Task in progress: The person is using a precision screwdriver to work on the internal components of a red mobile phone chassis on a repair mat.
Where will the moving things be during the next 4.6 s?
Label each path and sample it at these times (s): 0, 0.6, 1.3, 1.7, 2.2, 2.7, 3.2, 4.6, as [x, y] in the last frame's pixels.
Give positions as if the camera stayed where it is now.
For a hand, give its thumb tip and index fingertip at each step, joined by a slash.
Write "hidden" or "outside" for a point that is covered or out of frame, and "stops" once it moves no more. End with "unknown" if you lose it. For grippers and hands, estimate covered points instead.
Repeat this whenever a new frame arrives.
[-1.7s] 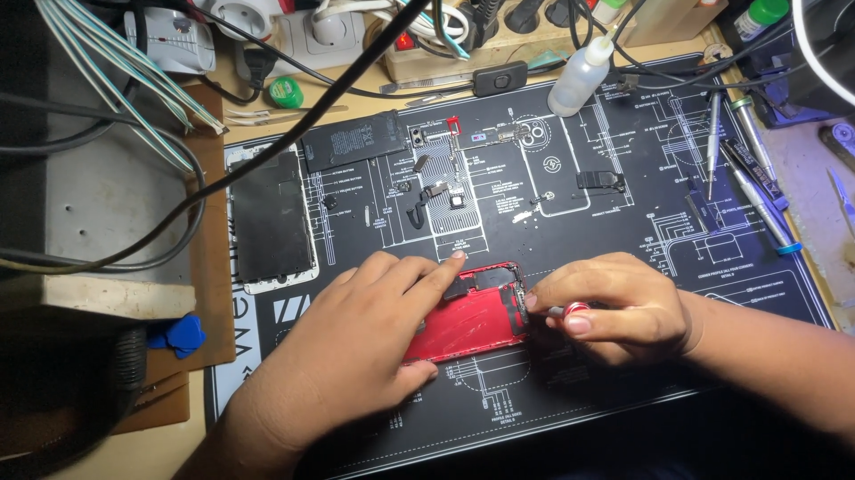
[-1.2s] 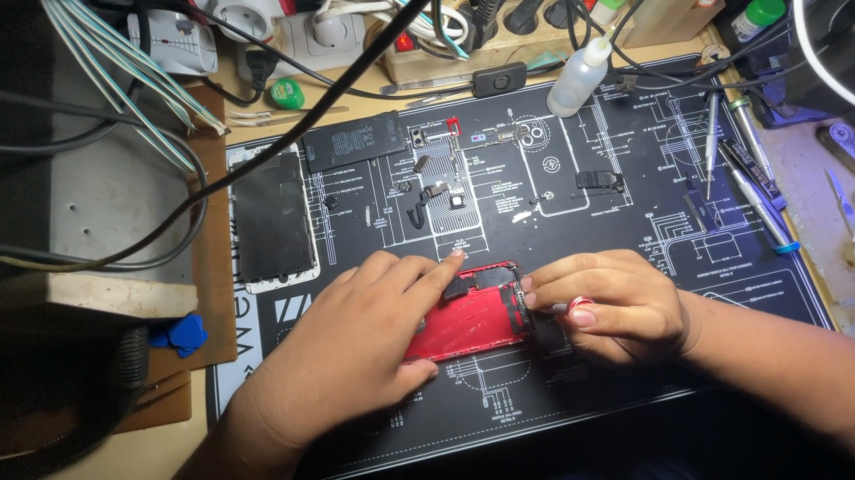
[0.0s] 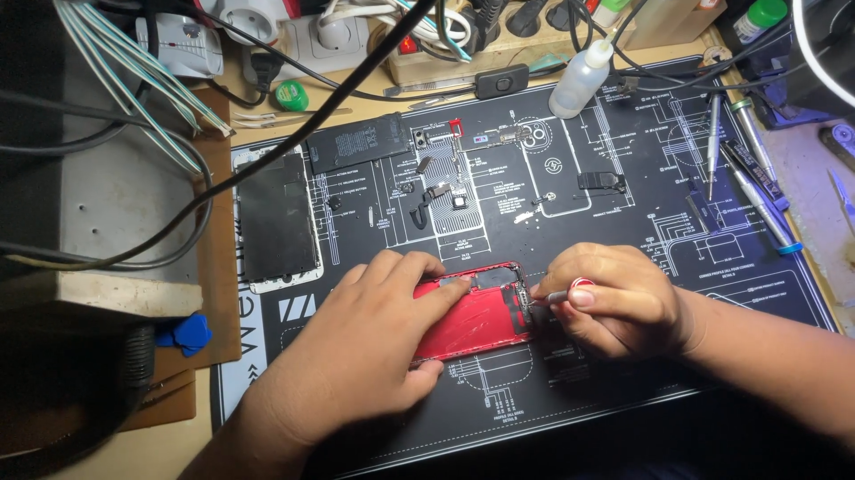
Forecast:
silver precision screwdriver with red cap: [564, 295] [687, 128] [693, 111] [690, 110] [706, 116] [647, 134] [641, 134] [632, 139]
left hand: [437, 367]/[465, 283] [440, 368]/[464, 259] stops
right hand: [565, 307]/[571, 296] [658, 142]/[754, 91] [677, 121]/[746, 74] [673, 121]/[740, 79] [682, 126]/[775, 83] [625, 142]/[701, 85] [625, 146]/[694, 85] [614, 140]/[680, 87]

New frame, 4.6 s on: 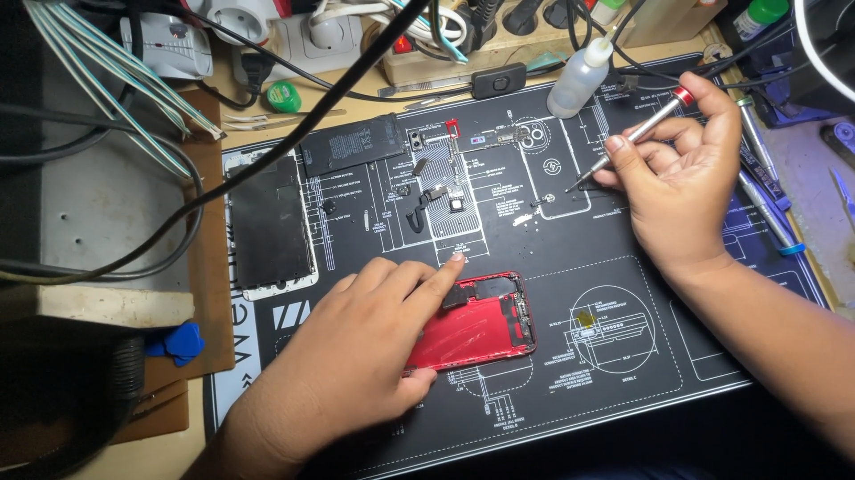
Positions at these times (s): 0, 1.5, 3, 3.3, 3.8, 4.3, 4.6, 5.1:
silver precision screwdriver with red cap: [633, 137] [591, 282] [559, 299] [562, 300] [562, 305] [562, 301] stops
left hand: [436, 373]/[460, 258] [430, 371]/[465, 263] [435, 374]/[463, 261] [435, 373]/[463, 262] [430, 374]/[469, 268] [430, 373]/[467, 274] [435, 374]/[463, 270] [454, 364]/[454, 302]
right hand: [615, 139]/[683, 84] [566, 294]/[635, 275] [547, 314]/[574, 303] [555, 311]/[573, 302] [576, 318]/[575, 311] [559, 311]/[578, 306] [554, 308]/[565, 310] [556, 308]/[570, 303]

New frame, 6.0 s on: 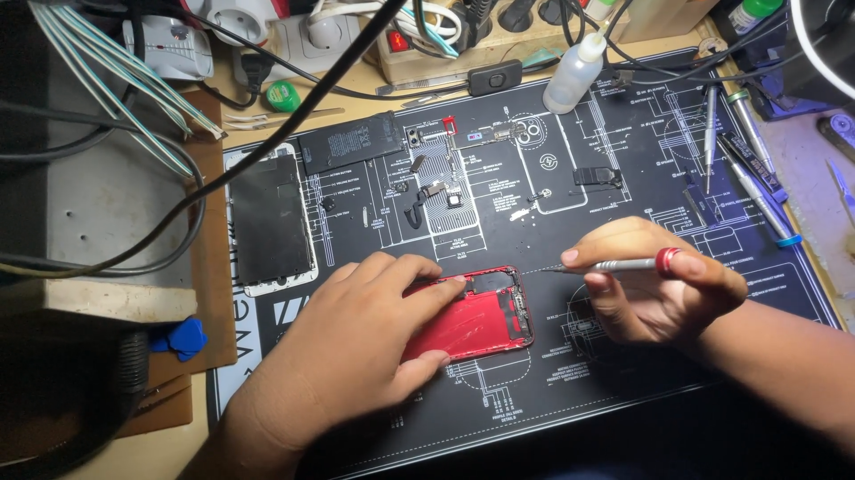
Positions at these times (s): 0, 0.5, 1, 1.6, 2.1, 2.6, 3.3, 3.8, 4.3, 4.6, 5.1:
silver precision screwdriver with red cap: [617, 265] [720, 233] [671, 157] [521, 168] [660, 115] [715, 139] [706, 179] [704, 171] [704, 172] [714, 169] [607, 236]
left hand: [443, 356]/[460, 284] [463, 360]/[478, 289] [442, 296]/[443, 254] [354, 235]/[358, 227] [290, 235]/[296, 243] [308, 230]/[306, 225] [320, 232]/[309, 225] [325, 234]/[312, 223] [329, 234]/[314, 221] [328, 235]/[314, 222] [442, 263]/[442, 267]
right hand: [602, 274]/[672, 268] [681, 239]/[814, 230] [678, 160]/[657, 167] [522, 179]/[526, 181] [651, 130]/[637, 153] [737, 154]/[723, 161] [686, 207]/[751, 231] [693, 203]/[747, 221] [709, 203]/[754, 221] [731, 196]/[773, 211] [611, 253]/[642, 252]

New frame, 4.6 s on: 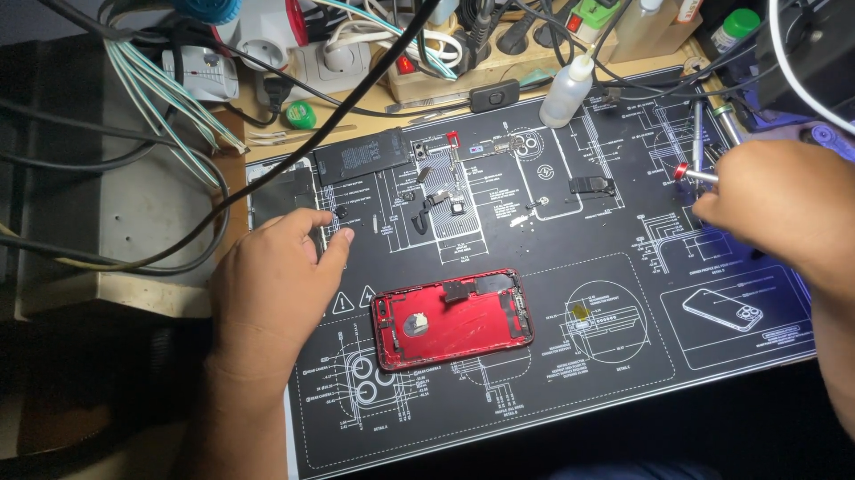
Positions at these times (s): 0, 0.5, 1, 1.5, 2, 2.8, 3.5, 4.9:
silver precision screwdriver with red cap: [701, 176] [598, 238] [480, 287] [469, 290] [524, 266] [678, 201] [741, 231] [732, 213]
left hand: [342, 236]/[329, 225] [446, 261]/[445, 264] [479, 256]/[474, 262] [466, 253]/[467, 258] [457, 250]/[455, 257] [485, 296]/[486, 301] [482, 294]/[477, 306] [507, 292]/[506, 288]
right hand: [719, 201]/[758, 214] [603, 253]/[632, 252] [508, 259]/[524, 285] [485, 264]/[506, 276] [519, 274]/[536, 263] [680, 202]/[686, 213] [708, 206]/[737, 213] [539, 316]/[528, 311]

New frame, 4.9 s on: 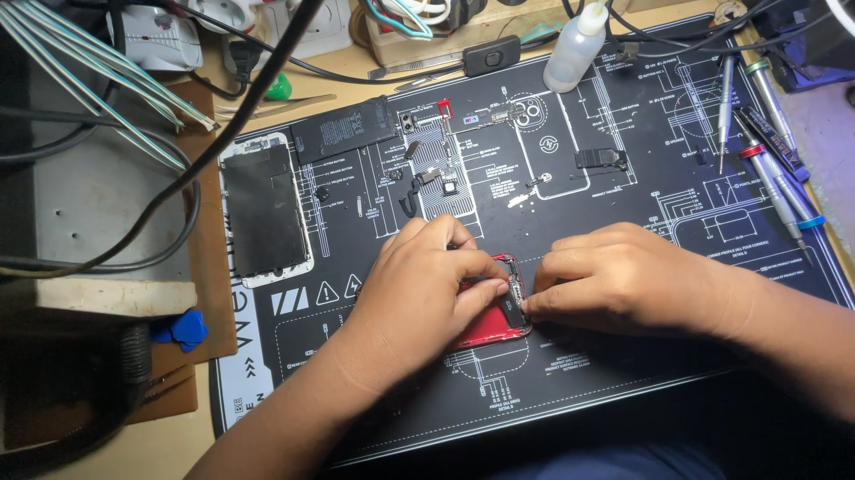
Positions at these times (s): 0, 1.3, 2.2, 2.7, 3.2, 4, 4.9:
left hand: [505, 285]/[504, 279] [509, 284]/[500, 283] [514, 310]/[498, 316] [502, 309]/[507, 313] [508, 309]/[507, 312] [508, 307]/[501, 313] [514, 308]/[495, 316]
right hand: [541, 311]/[528, 306] [543, 310]/[508, 317] [542, 312]/[515, 314] [554, 308]/[530, 307] stops

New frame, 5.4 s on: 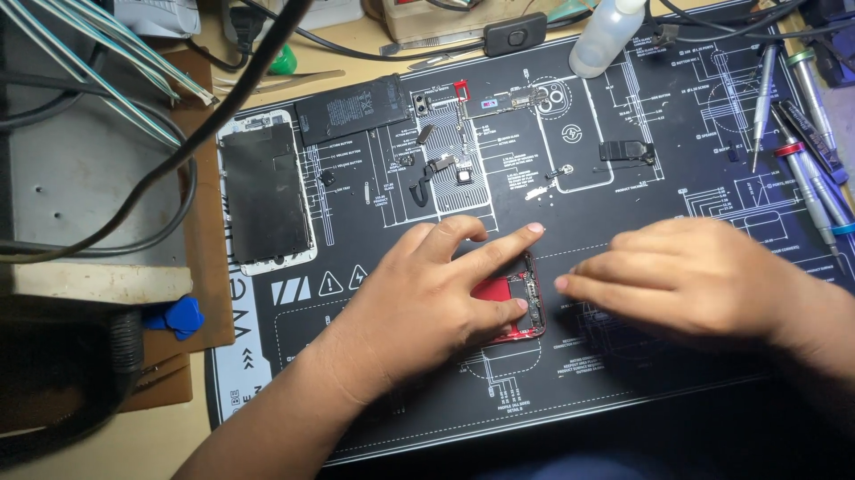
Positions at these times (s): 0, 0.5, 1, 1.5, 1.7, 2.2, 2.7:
silver precision screwdriver with red cap: [810, 195] [804, 200] [794, 192] [789, 151] [796, 130] [818, 114] [809, 114]
left hand: [523, 308]/[524, 311] [521, 306]/[515, 312] [523, 305]/[525, 300] [505, 364]/[524, 255] [505, 358]/[519, 252] [501, 355]/[524, 243] [500, 354]/[523, 242]
right hand: [601, 302]/[566, 283] [792, 177]/[821, 187] [773, 188]/[826, 196] [786, 151]/[770, 160] [781, 146]/[773, 113] [787, 141]/[813, 53] [780, 137]/[849, 53]

